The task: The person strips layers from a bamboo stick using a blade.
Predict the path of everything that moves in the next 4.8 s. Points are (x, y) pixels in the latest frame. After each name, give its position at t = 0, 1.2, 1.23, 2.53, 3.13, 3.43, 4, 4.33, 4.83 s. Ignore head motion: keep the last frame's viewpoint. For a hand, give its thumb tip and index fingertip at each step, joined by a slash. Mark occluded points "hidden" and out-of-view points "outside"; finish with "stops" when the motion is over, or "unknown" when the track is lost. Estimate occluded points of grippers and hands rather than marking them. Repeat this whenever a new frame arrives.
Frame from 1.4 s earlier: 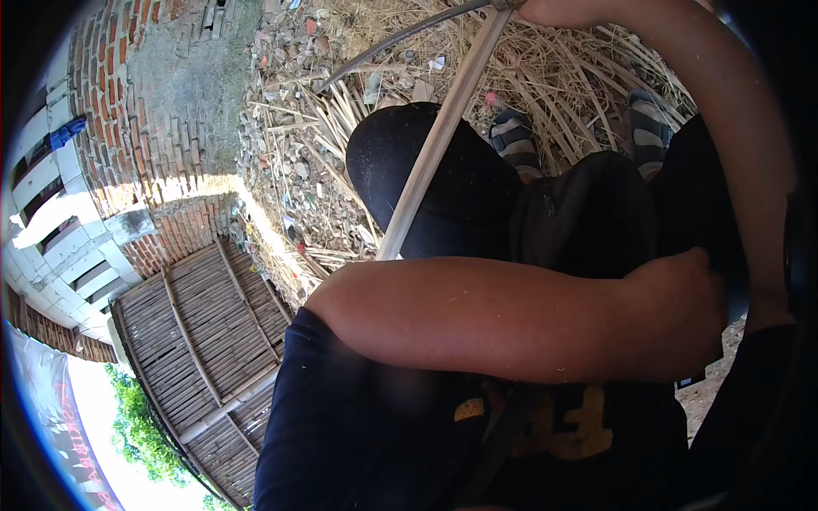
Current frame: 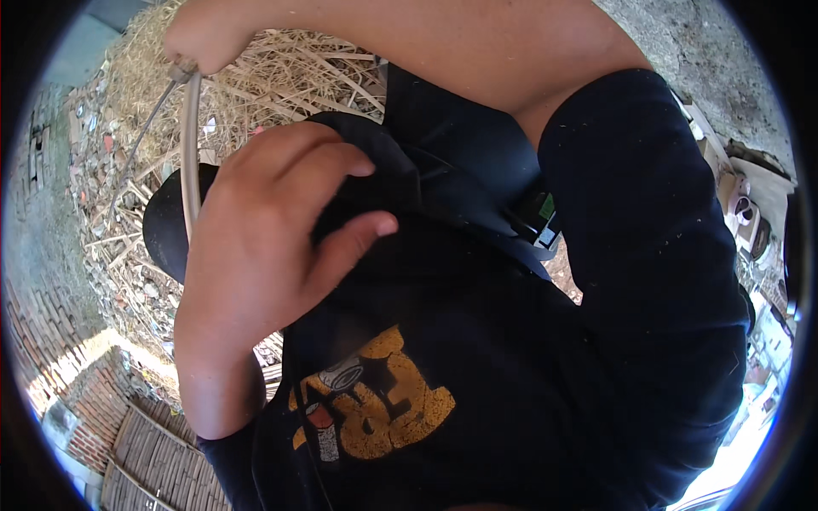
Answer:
long bamboo strip: (190, 172) (216, 189) (217, 198) (247, 158) (208, 135) (185, 140) (184, 137) (177, 135) (204, 129)
long knife with wooden handle: (153, 112) (159, 109) (154, 115) (193, 104) (133, 129) (155, 146) (153, 50) (162, 29) (184, 20)
left hand: (365, 210)/(336, 161) (536, 228)/(549, 208) (532, 229)/(546, 203) (458, 228)/(504, 160) (260, 253)/(237, 247) (223, 266)/(220, 268) (217, 259)/(221, 266) (215, 255)/(222, 266) (222, 258)/(221, 269)
right hand: (207, 68)/(202, 58) (238, 34)/(227, 28) (242, 32)/(230, 27) (257, 43)/(240, 40) (216, 45)/(184, 39) (227, 60)/(178, 48) (231, 21)/(218, 13) (236, 7)/(231, 2) outside

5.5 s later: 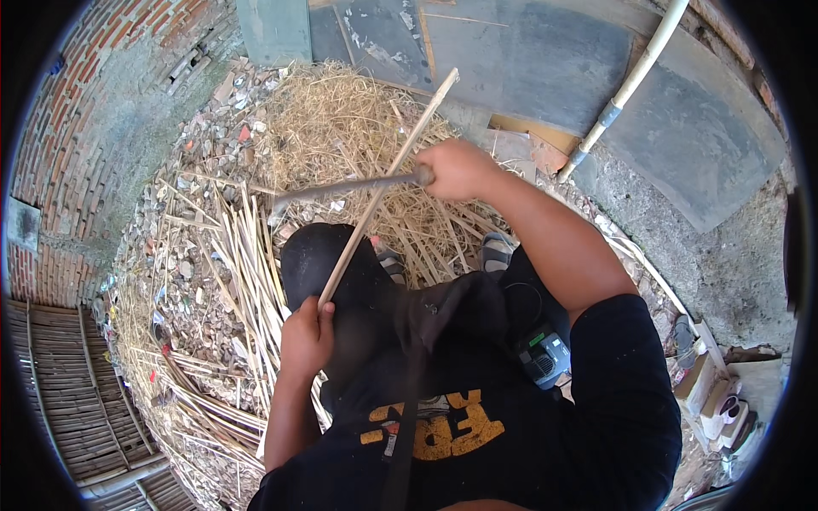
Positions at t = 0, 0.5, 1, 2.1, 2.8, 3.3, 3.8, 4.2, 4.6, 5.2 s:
long bamboo strip: (372, 208) (369, 203) (365, 200) (367, 199) (339, 200) (331, 202) (367, 202) (367, 195) (366, 199) (360, 185)
long knife with wooden handle: (368, 184) (393, 133) (409, 106) (421, 107) (386, 156) (381, 152) (388, 136) (374, 170) (387, 141) (400, 122)
left hand: (329, 304)/(321, 314) (328, 301)/(318, 314) (327, 305)/(320, 316) (324, 300)/(315, 316) (314, 314)/(293, 316) (298, 333)/(294, 337) (313, 313)/(305, 326) (314, 316)/(308, 326) (314, 310)/(307, 329) (309, 309)/(305, 329)
right hand: (438, 178)/(432, 173) (446, 167)/(438, 159) (456, 148)/(451, 137) (462, 142)/(458, 131) (444, 175)/(444, 160) (441, 170)/(436, 151) (441, 166)/(439, 157) (440, 184)/(433, 180) (444, 173)/(444, 168) (439, 170)/(437, 163)

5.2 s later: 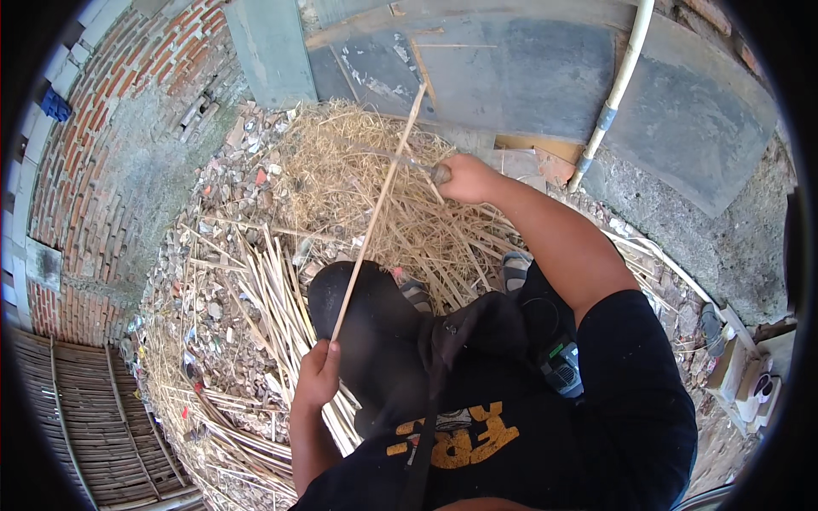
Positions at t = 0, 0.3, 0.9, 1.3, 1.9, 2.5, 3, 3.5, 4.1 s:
long bamboo strip: (372, 225) (365, 223) (368, 223) (374, 229) (377, 231) (366, 233) (355, 227) (368, 230) (374, 237)
long knife with wooden handle: (401, 160) (369, 224) (377, 239) (373, 258) (402, 145) (413, 123) (388, 146) (386, 194) (367, 232)
right hand: (444, 200)/(442, 194) (435, 217)/(430, 214) (440, 220)/(432, 214) (435, 226)/(429, 216) (453, 184)/(451, 177) (455, 173)/(454, 161) (459, 167)/(452, 142) (454, 192)/(448, 179) (441, 214)/(430, 207)

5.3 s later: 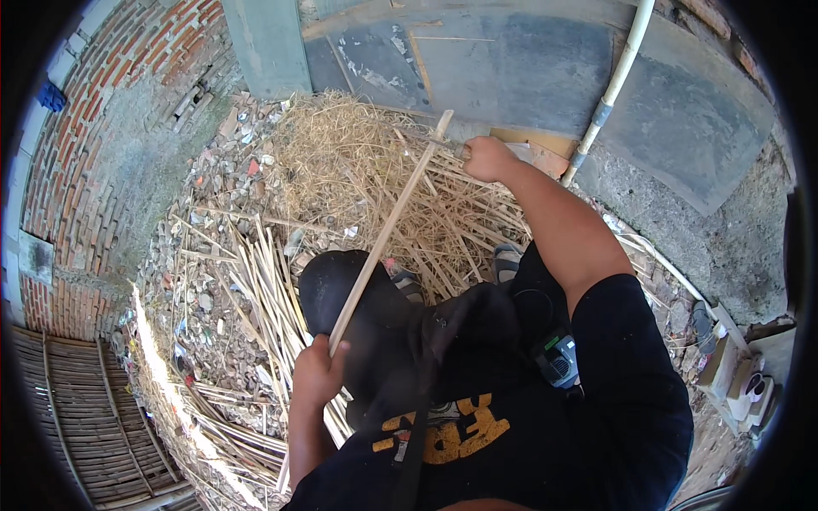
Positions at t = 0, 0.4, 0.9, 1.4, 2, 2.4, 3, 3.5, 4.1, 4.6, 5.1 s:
long bamboo strip: (382, 239) (389, 237) (369, 225) (367, 231) (370, 234) (374, 231) (368, 231) (367, 235) (345, 230) (333, 242) (351, 241)
long knife with wooden handle: (428, 139) (376, 224) (390, 171) (402, 135) (403, 153) (389, 158) (396, 144) (416, 112) (421, 106) (400, 134) (390, 177)
left hand: (345, 341)/(330, 353) (347, 343)/(334, 353) (347, 337)/(340, 349) (344, 338)/(335, 352) (342, 336)/(331, 352) (345, 338)/(333, 353) (342, 337)/(330, 352) (334, 347)/(331, 352) (330, 350)/(320, 343) (333, 376)/(325, 372) (330, 365)/(324, 359)
right hand: (466, 165)/(462, 156) (443, 208)/(429, 201) (448, 199)/(439, 190) (450, 176)/(445, 164) (448, 176)/(446, 168) (443, 189)/(438, 182) (448, 173)/(443, 158) (462, 144)/(465, 134) (477, 136)/(478, 123) (466, 154)/(462, 138) (454, 182)/(447, 163)

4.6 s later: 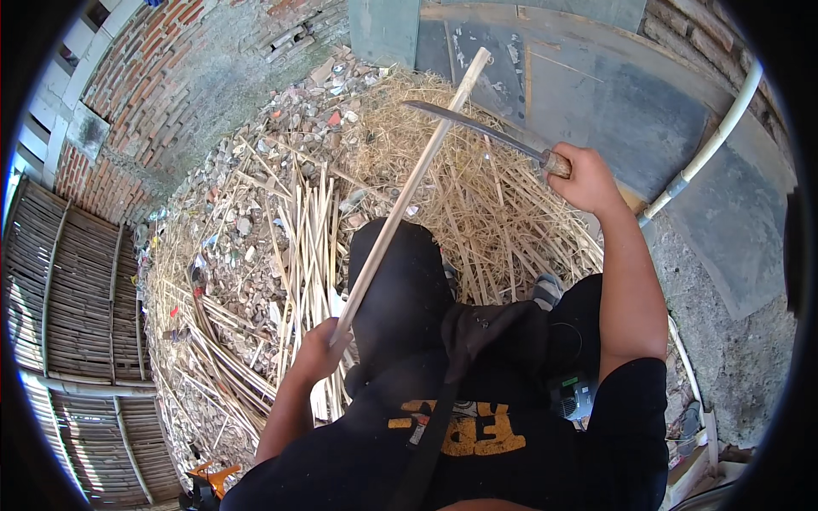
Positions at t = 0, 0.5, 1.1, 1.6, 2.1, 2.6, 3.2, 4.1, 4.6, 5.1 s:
long bamboo strip: (399, 211) (417, 215) (429, 217) (430, 213) (437, 218) (439, 216) (436, 215) (435, 212) (433, 212) (442, 215)
long knife with wooden handle: (498, 135) (475, 171) (451, 192) (461, 163) (468, 158) (487, 148) (451, 183) (430, 200) (417, 219) (413, 227)
left hand: (349, 334)/(343, 328) (352, 323)/(347, 315) (359, 311)/(349, 316) (368, 311)/(353, 321) (367, 312)/(353, 320) (368, 305)/(352, 317) stops
right hand: (552, 177)/(552, 161) (532, 197)/(531, 178) (505, 216)/(509, 202) (506, 205)/(505, 193) (510, 198)/(511, 186) (519, 197)/(519, 188) (503, 209)/(508, 196) (490, 221)/(490, 213) (479, 230)/(480, 221) (478, 231)/(478, 225)

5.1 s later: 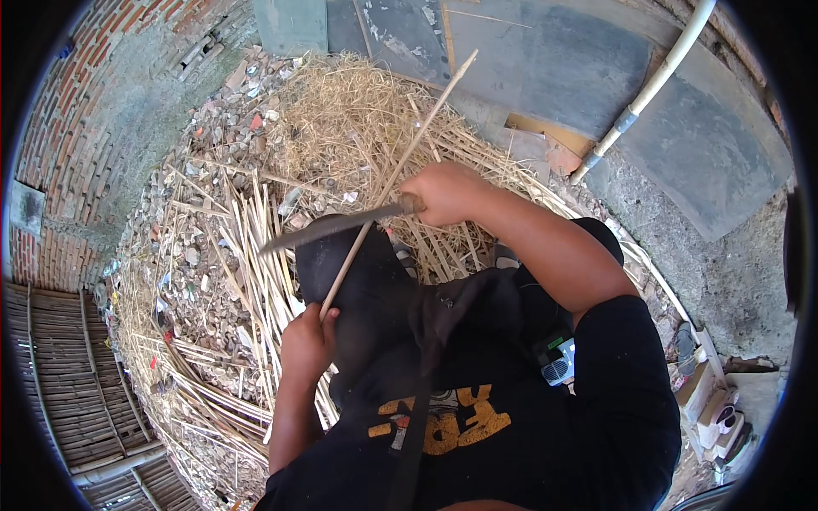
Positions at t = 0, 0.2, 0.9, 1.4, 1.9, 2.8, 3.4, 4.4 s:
long knife with wooden handle: (354, 220) (387, 145) (387, 156) (396, 141) (416, 135) (417, 118) (385, 144) (370, 194)
right hand: (424, 208)/(423, 202) (447, 176)/(443, 170) (445, 184)/(441, 176) (449, 177)/(443, 170) (466, 173)/(463, 167) (460, 156)/(456, 152) (446, 170)/(441, 165) (439, 201)/(432, 196)

